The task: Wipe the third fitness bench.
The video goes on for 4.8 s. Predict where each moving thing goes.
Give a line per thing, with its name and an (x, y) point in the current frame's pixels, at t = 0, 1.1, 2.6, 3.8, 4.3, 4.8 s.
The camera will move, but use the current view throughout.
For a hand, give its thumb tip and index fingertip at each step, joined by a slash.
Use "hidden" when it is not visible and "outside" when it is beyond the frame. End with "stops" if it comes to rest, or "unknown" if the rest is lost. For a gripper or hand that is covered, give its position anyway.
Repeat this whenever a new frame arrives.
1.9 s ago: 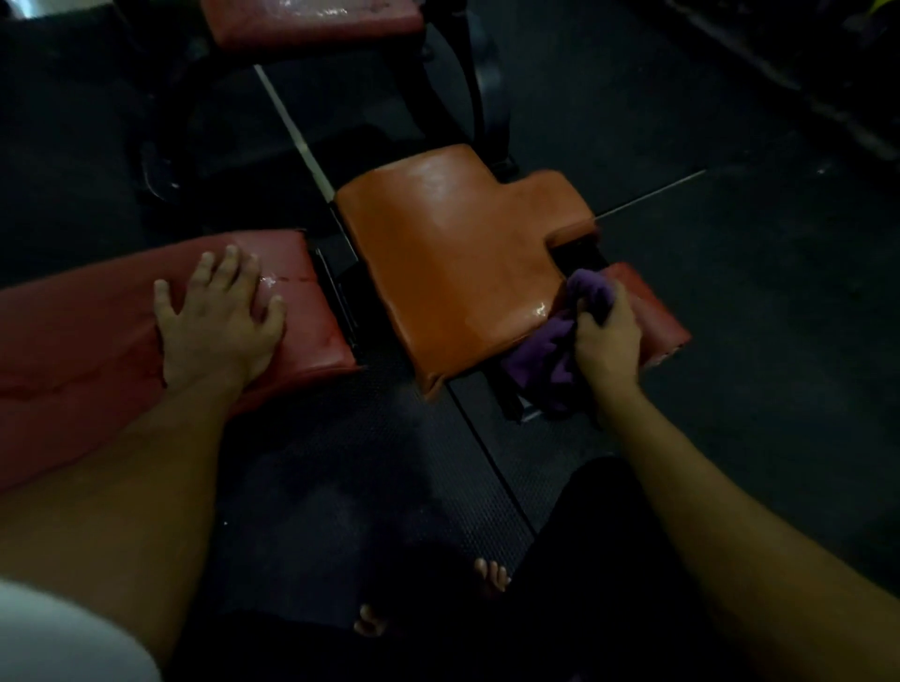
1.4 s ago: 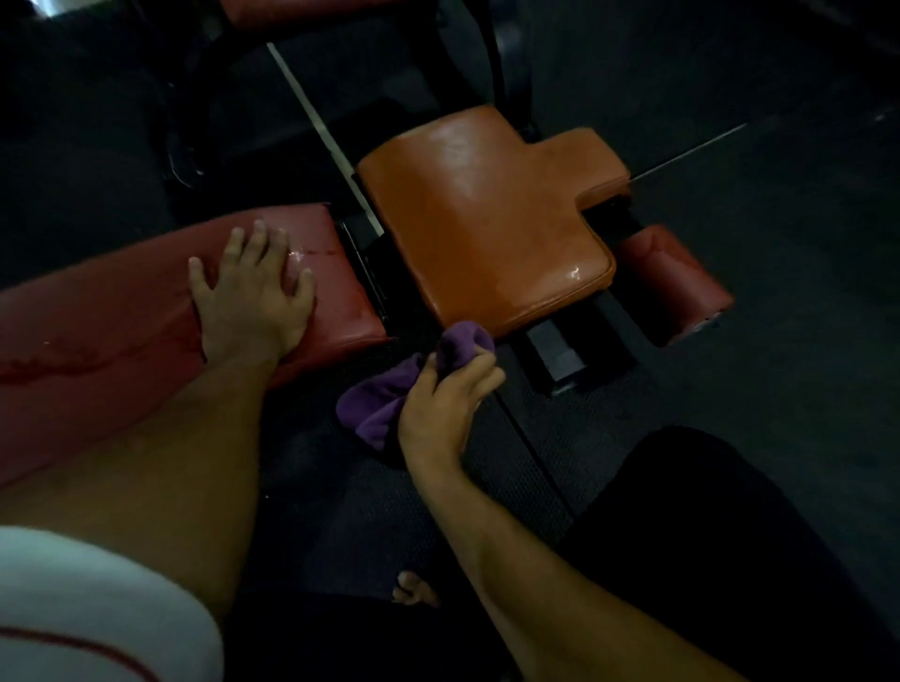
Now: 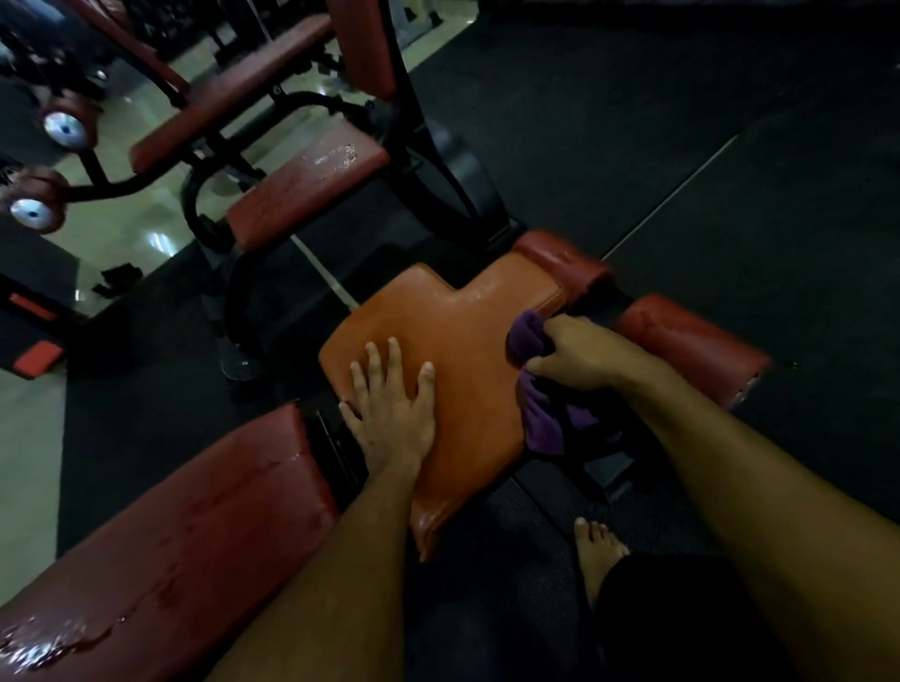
purple cleaning cloth: (546, 394) (569, 250) (568, 335) (403, 257) (313, 322) (419, 275)
right hand: (537, 366)/(551, 361) (519, 220)/(515, 208) (570, 310)/(553, 285) (408, 261)/(389, 260) (342, 313)/(330, 340) (395, 282)/(386, 296)

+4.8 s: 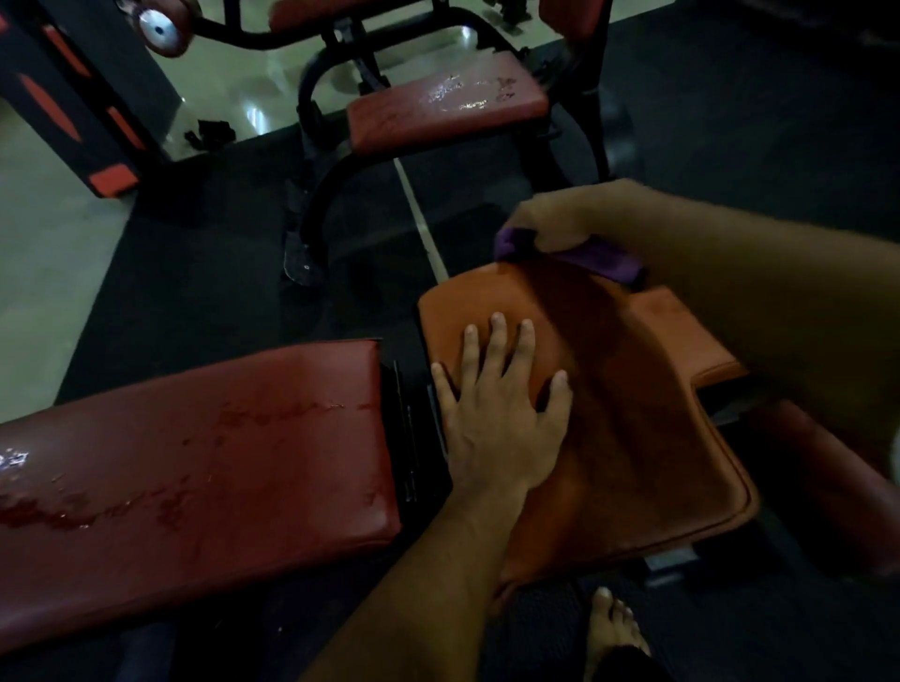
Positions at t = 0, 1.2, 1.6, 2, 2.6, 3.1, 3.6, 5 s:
purple cleaning cloth: (577, 256) (523, 238) (464, 264) (507, 452) (563, 517) (671, 574) outside (350, 454)
left hand: (560, 372)/(522, 319) (381, 461)/(373, 381) (306, 464)/(315, 401) (300, 464)/(313, 401) (300, 468)/(317, 402) (499, 459)/(496, 386) (551, 467)/(541, 400) (206, 485)/(181, 425)
right hand: (542, 252)/(524, 263) (527, 253)/(505, 252) (434, 353)/(412, 351) (509, 634)/(477, 600) outside/(463, 647) (722, 553)/(785, 513) outside/(470, 597) (329, 498)/(339, 417)

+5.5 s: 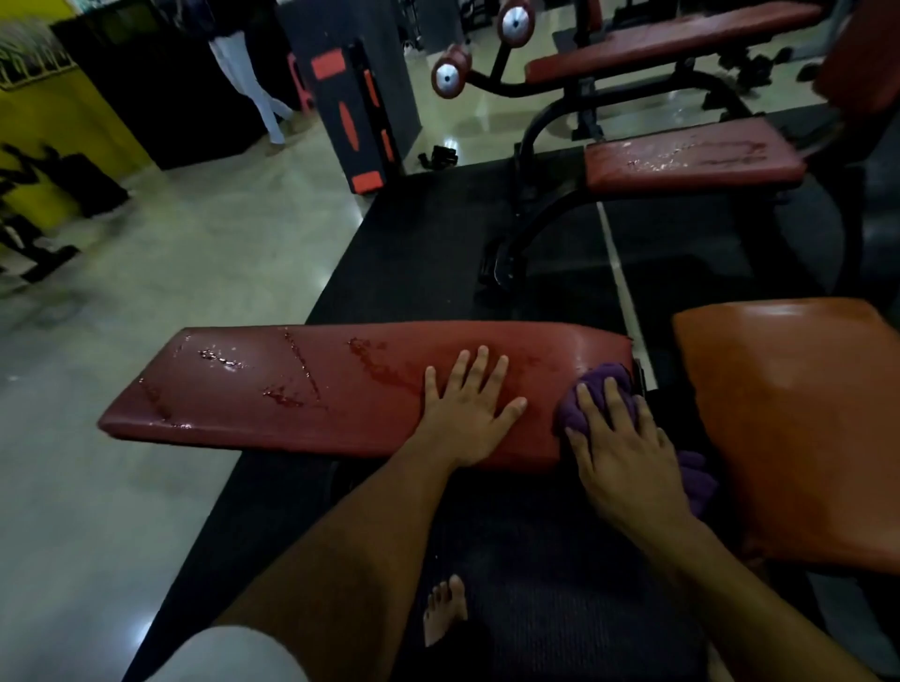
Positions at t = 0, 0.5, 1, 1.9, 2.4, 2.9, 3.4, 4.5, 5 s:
purple cleaning cloth: (607, 411) (607, 340) (614, 400) (601, 419) (576, 339) (548, 362) (582, 384) (422, 415) (420, 416)
left hand: (518, 398)/(500, 355) (520, 399)/(501, 354) (516, 398)/(498, 355) (443, 384)/(433, 349) (438, 381)/(432, 347) (438, 382)/(432, 348) (432, 393)/(430, 354) (354, 388)/(357, 359) (353, 389)/(356, 357)
right hand: (575, 429)/(590, 390) (575, 347)/(583, 334) (600, 450)/(592, 438) (529, 432)/(525, 389) (520, 340)/(532, 316) (483, 369)/(485, 338) (543, 402)/(551, 360) (382, 445)/(385, 406) (369, 429)/(375, 399)

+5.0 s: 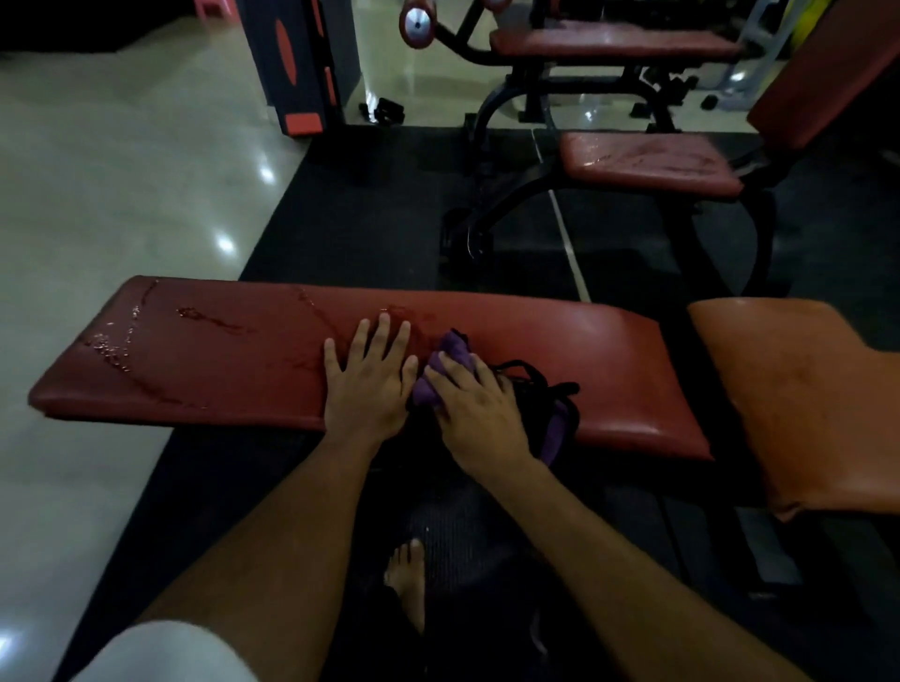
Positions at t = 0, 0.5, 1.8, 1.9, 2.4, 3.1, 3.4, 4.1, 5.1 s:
purple cleaning cloth: (492, 394) (563, 338) (438, 389) (427, 390) (425, 321) (426, 325) (434, 361) (523, 627) (432, 387)
left hand: (409, 363)/(402, 327) (359, 351)/(346, 315) (336, 347)/(336, 313) (309, 343)/(309, 310) (295, 345)/(296, 312) (294, 344)/(295, 311) (301, 347)/(295, 315) (318, 483)/(314, 430) (227, 341)/(243, 306)
right hand: (438, 408)/(434, 375) (528, 310)/(540, 287) (396, 413)/(384, 379) (384, 405)/(372, 371) (371, 324)/(372, 300) (377, 296)/(379, 284) (391, 360)/(379, 352) (495, 524)/(507, 486) (385, 397)/(418, 364)

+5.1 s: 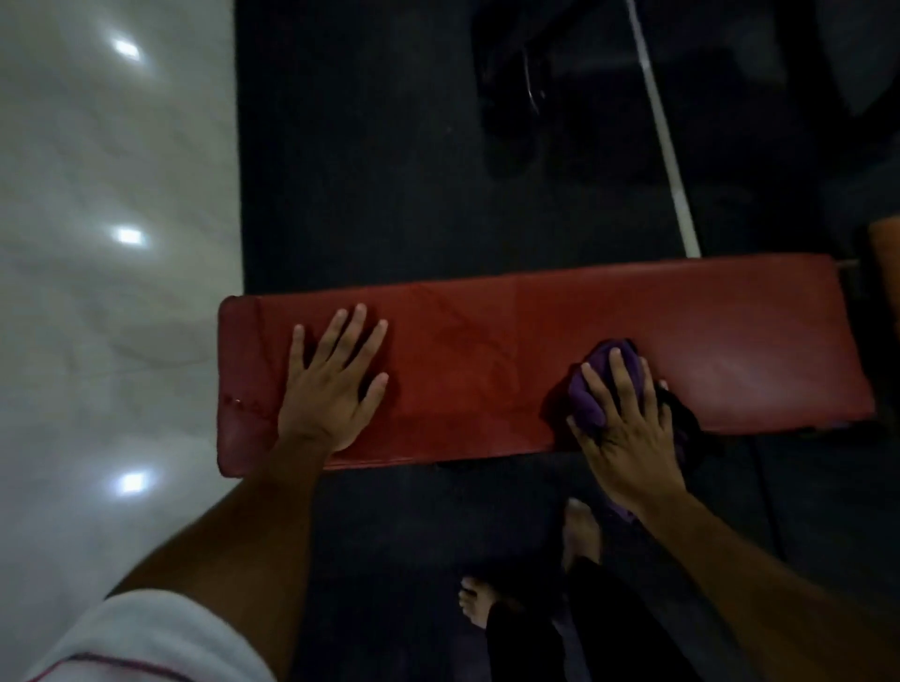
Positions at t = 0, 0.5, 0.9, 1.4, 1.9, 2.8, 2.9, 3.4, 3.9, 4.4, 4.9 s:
purple cleaning cloth: (622, 405) (493, 411) (480, 441) (397, 453) (521, 388) (443, 349) (448, 348) (433, 427) (251, 462) (384, 439) (375, 378)
left hand: (381, 373)/(375, 322) (374, 376)/(373, 326) (376, 375)/(379, 324) (328, 377)/(360, 330) (326, 375)/(361, 331) (325, 374)/(360, 330) (326, 374)/(361, 330) (327, 372)/(362, 331) (281, 346)/(316, 311) (279, 344)/(312, 305) (248, 464)/(246, 411)
right hand: (573, 418)/(589, 367) (448, 431)/(490, 383) (467, 460)/(486, 399) (365, 457)/(411, 419) (499, 332)/(538, 308) (403, 324)/(411, 275) (419, 328)/(417, 275) (423, 408)/(437, 358) (195, 453)/(230, 402) (335, 439)/(356, 387) (386, 335)/(421, 293)

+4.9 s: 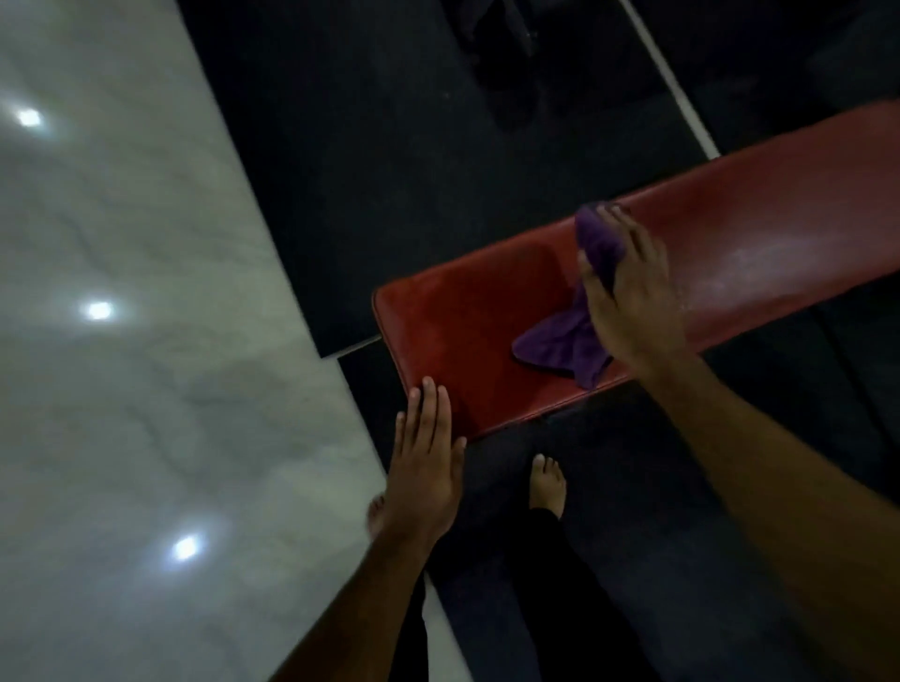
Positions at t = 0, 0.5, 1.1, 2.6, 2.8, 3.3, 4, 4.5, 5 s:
purple cleaning cloth: (579, 309) (428, 314) (431, 348) outside outside outside (887, 144) outside outside
left hand: (459, 435)/(437, 389) (470, 447)/(444, 402) (469, 460)/(451, 413) outside outside outside (897, 198)/(887, 155) outside outside/(885, 166)
right hand: (589, 263)/(606, 215) (402, 331)/(374, 301) (427, 376)/(388, 369) outside outside outside outside/(889, 90) outside outside/(897, 101)

